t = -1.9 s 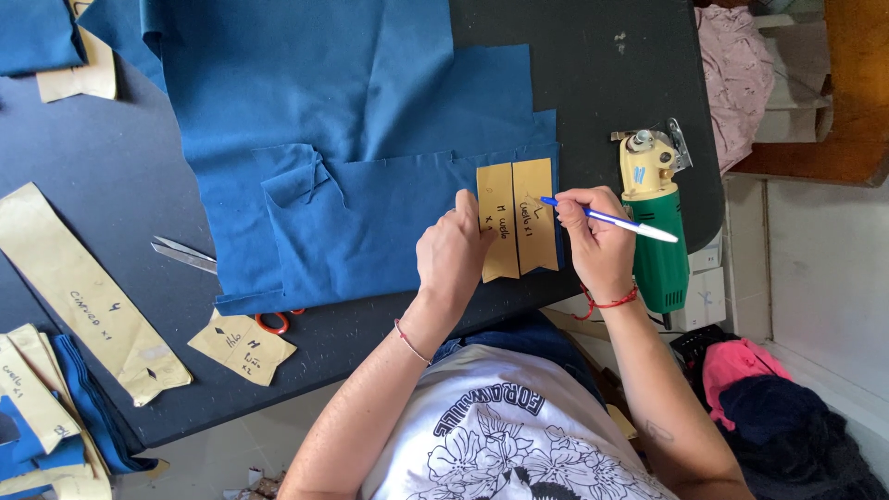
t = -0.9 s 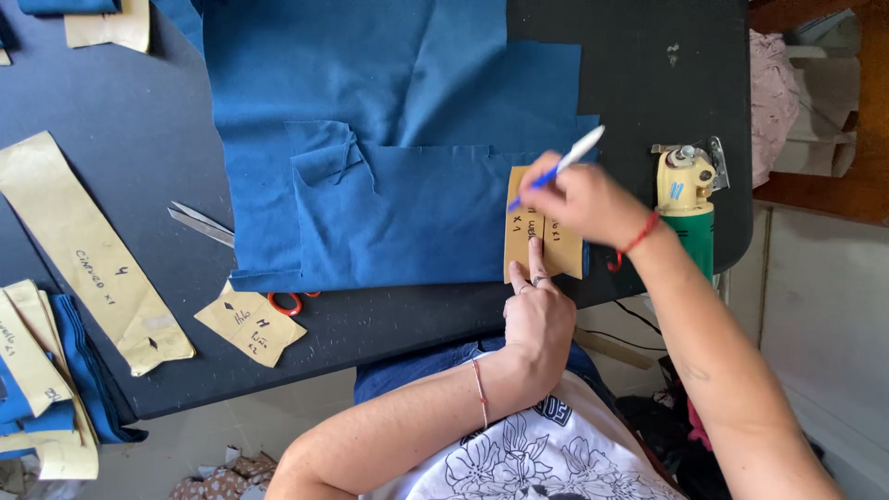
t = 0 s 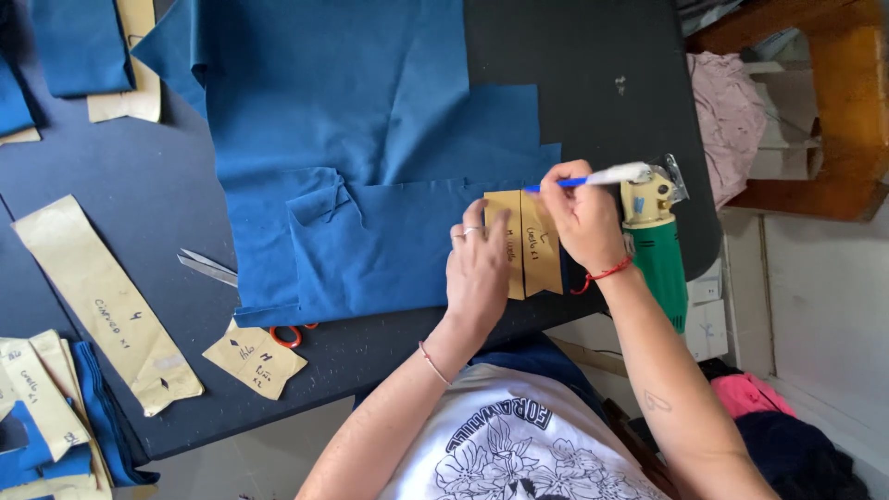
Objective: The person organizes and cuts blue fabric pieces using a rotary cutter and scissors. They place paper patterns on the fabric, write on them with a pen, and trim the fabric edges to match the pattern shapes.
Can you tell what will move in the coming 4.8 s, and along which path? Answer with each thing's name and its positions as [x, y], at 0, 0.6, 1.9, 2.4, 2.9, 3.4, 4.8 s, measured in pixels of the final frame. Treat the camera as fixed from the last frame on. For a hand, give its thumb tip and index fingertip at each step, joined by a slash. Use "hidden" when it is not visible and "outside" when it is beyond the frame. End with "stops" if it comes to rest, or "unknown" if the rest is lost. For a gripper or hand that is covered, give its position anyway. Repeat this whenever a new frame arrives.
blue and white pen: [583, 181] [576, 159] stops
paper pattern marked M cuello: [504, 244] [539, 246] [118, 291] stops
paper pattern marked L cuello: [542, 243] [558, 253] [137, 284] stops
green electric rotary cutter: [653, 243] [653, 243] [537, 396] [469, 406] [455, 379] [443, 332] [536, 400]
large blue fabric: [368, 174] [368, 174] [368, 174] [368, 174] [368, 174] [368, 174] [364, 197]
left hand: [487, 256]/[504, 213] [530, 256]/[521, 251] [301, 317]/[315, 308] [450, 339]/[446, 304] [445, 339]/[444, 311] [445, 338]/[442, 313] [478, 303]/[485, 280]
right hand: [548, 185]/[553, 186] [549, 267]/[576, 230] [553, 400]/[540, 361] [434, 407]/[482, 375] [428, 375]/[470, 354] [420, 329]/[462, 311] [507, 406]/[546, 375]

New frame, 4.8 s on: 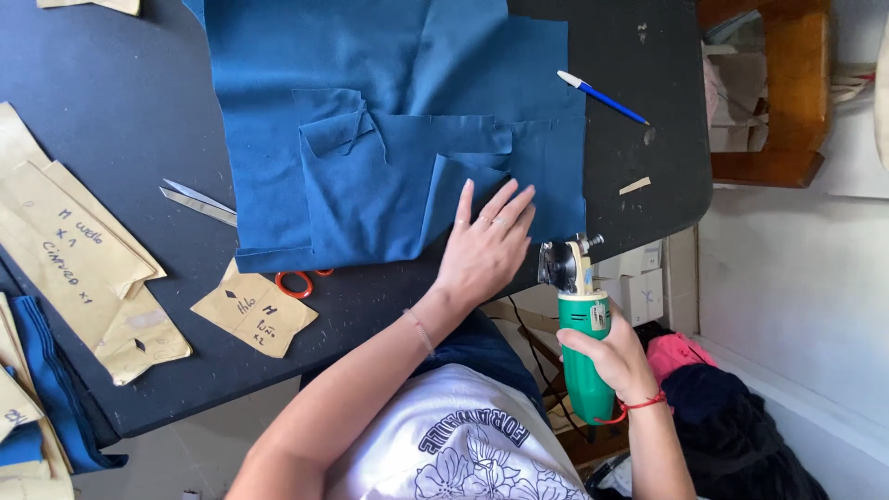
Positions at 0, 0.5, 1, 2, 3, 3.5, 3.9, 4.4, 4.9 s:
green electric rotary cutter: [583, 326] [584, 313] [586, 300] [583, 242] [583, 196] [594, 287] [612, 344] [624, 315] [628, 303]
left hand: [524, 233]/[534, 208] [533, 228]/[532, 174] [533, 229]/[532, 173] [534, 228]/[532, 172] [534, 229]/[532, 172] [533, 228]/[531, 172] [545, 220]/[555, 170] [576, 226]/[577, 149] [574, 226]/[575, 148]
right hand: [549, 337]/[576, 309] [553, 320]/[576, 296] [546, 310]/[572, 286] [535, 250]/[558, 234] [533, 210]/[559, 196] [566, 300]/[587, 272] [593, 351]/[602, 332] [599, 322]/[617, 294] [601, 314]/[620, 281]

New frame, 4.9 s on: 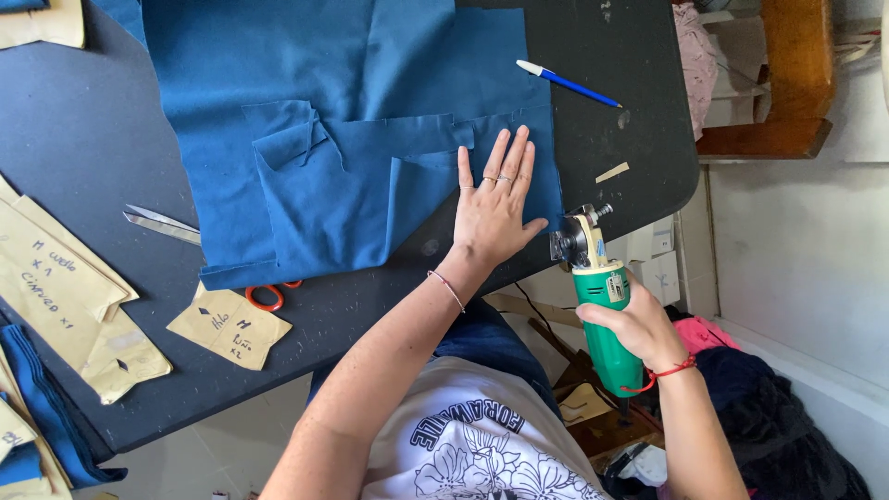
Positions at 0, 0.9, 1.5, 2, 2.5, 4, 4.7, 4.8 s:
green electric rotary cutter: [603, 299] [602, 307] [601, 291] [602, 291] [599, 271] [600, 247] [599, 214] [600, 214]
right hand: [573, 311]/[597, 275] [569, 315]/[596, 282] [572, 299]/[597, 268] [570, 303]/[597, 268] [566, 283]/[589, 251] [571, 259]/[589, 237] [573, 226]/[592, 204] [573, 226]/[593, 202]

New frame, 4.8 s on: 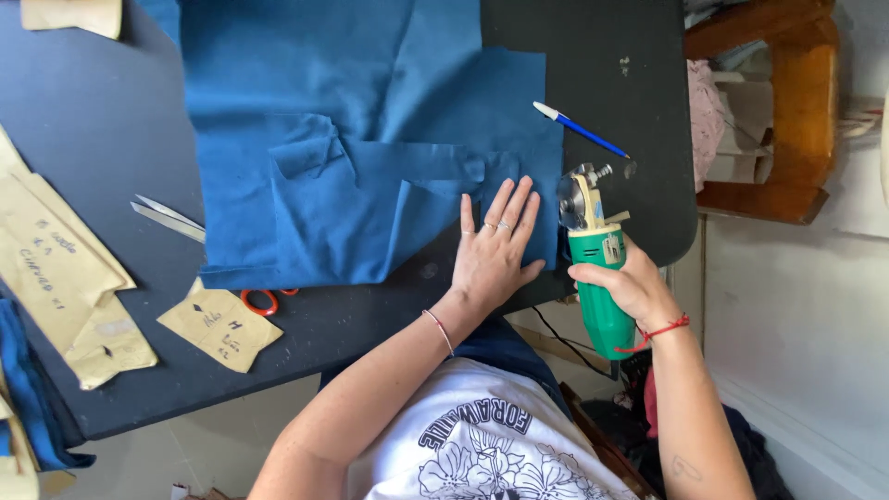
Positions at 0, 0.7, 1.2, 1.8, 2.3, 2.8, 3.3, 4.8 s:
green electric rotary cutter: [599, 260] [607, 222] [642, 156] [599, 147] [563, 145] [626, 166] [666, 180] [643, 213]
small blue fabric rectangle: hidden hidden hidden hidden hidden [497, 226] [515, 212] outside
left hand: [538, 263]/[541, 193] [540, 262]/[543, 195] [544, 262]/[550, 193] [542, 263]/[547, 193] [537, 265]/[544, 192] [475, 215]/[487, 206] [502, 230]/[489, 220] [342, 256]/[358, 233]
right hand: [572, 269]/[593, 247] [582, 239]/[601, 209] [660, 189]/[635, 151] [618, 177]/[590, 135] [579, 171]/[548, 130] [639, 205]/[613, 160] [638, 221]/[692, 198] [527, 252]/[561, 252]

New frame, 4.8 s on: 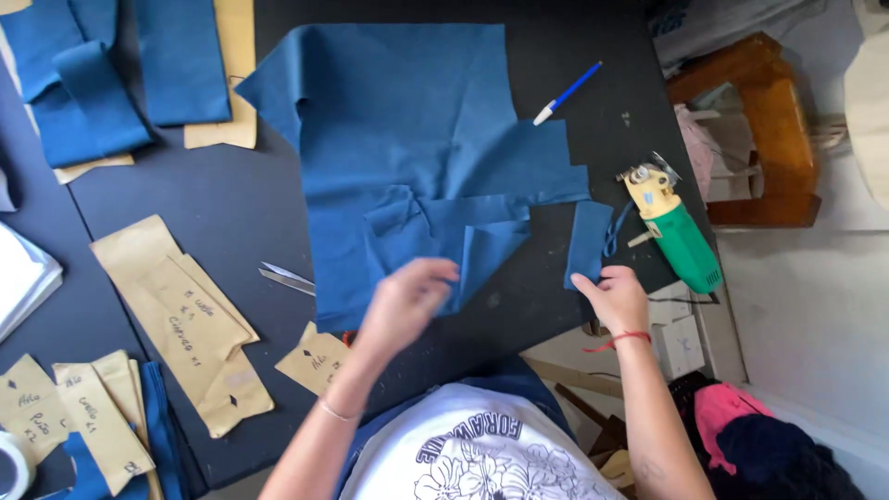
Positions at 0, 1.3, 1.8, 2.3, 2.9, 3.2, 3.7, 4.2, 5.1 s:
orange-handled scissors: [311, 290] [311, 290] [327, 306] [336, 345] [282, 441] [252, 478] outside [249, 457] [263, 426]
small blue fabric rectangle: [588, 246] [340, 399] [254, 421] [230, 425] [224, 437] [219, 453] [219, 471] [234, 448] [255, 425]
left hand: [440, 289]/[453, 268] [296, 419]/[295, 399] [217, 449]/[214, 437] [172, 469]/[168, 442] [158, 487]/[151, 464] outside/[139, 490] outside outside/[143, 489] [164, 479]/[172, 464]
right hand: [574, 277]/[602, 275] [367, 416]/[367, 419] [356, 343]/[336, 311] [352, 390]/[345, 356] outside/[291, 444] outside/[262, 478] outside outside/[250, 457] [267, 490]/[265, 430]

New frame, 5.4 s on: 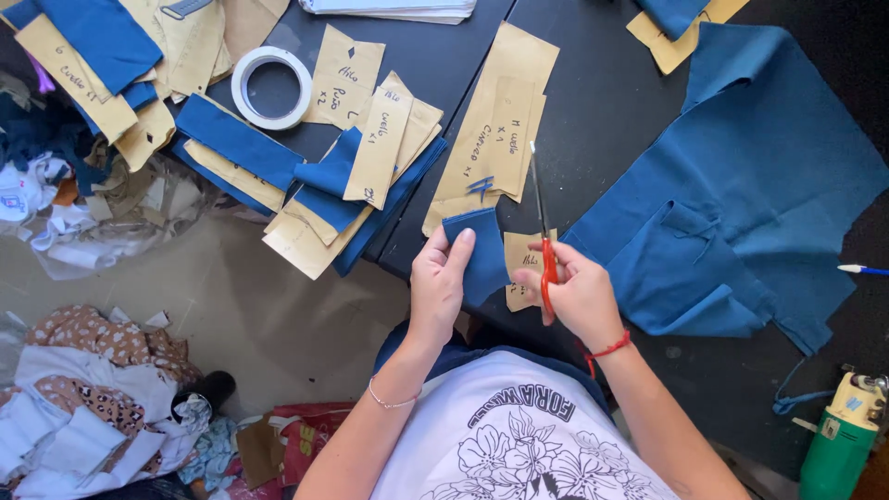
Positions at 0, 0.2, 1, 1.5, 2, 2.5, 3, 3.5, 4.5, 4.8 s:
blue and white pen: [867, 269] [867, 269] [867, 269] [867, 269] [867, 269] [867, 269] [867, 269] [867, 269] [864, 266] [858, 304]
large blue fabric: [743, 194] [743, 194] [743, 194] [743, 194] [743, 194] [743, 194] [760, 225] outside [744, 245] [746, 249]
orange-handled scissors: [546, 240] [559, 201] [534, 217] stops
small blue fabric rectangle: [476, 256] [479, 248] [541, 247] outside outside outside outside outside hidden hidden
left hand: [471, 227]/[475, 224] [464, 234]/[470, 223] [561, 232]/[550, 207] [548, 216]/[558, 211] [564, 288]/[570, 278] [661, 311]/[675, 288] [702, 281]/[691, 266] outside [585, 337]/[619, 338] [576, 343]/[606, 347]
right hand: [514, 276]/[527, 246] [547, 242]/[563, 209] [579, 203]/[576, 185] outside [688, 241]/[681, 231] [815, 354]/[827, 328] [789, 372]/[797, 367] outside [861, 275]/[859, 257] [860, 321]/[858, 310]

